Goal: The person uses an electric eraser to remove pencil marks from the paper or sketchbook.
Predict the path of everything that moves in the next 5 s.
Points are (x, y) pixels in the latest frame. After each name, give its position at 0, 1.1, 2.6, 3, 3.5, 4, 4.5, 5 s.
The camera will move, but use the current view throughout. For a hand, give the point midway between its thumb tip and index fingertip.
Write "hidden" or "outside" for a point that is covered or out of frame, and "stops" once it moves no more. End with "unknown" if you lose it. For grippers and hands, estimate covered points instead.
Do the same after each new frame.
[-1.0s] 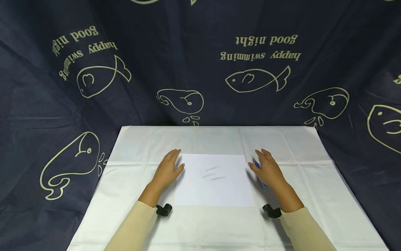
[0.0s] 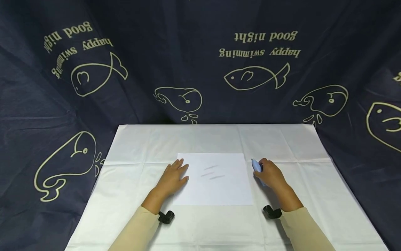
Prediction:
light blue electric eraser: (258, 168) (252, 165) (236, 171) stops
white paper sheet with pencil marks: (212, 178) (213, 175) (213, 170) stops
left hand: (191, 172) (194, 170) (196, 165) unknown
right hand: (262, 169) (254, 166) (238, 173) stops

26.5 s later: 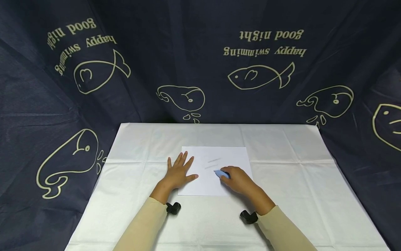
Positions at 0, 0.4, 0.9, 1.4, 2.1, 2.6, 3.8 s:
light blue electric eraser: (222, 174) (222, 174) (223, 174) (225, 173) (227, 173) stops
right hand: (224, 174) (225, 175) (225, 174) (227, 174) (230, 174) stops

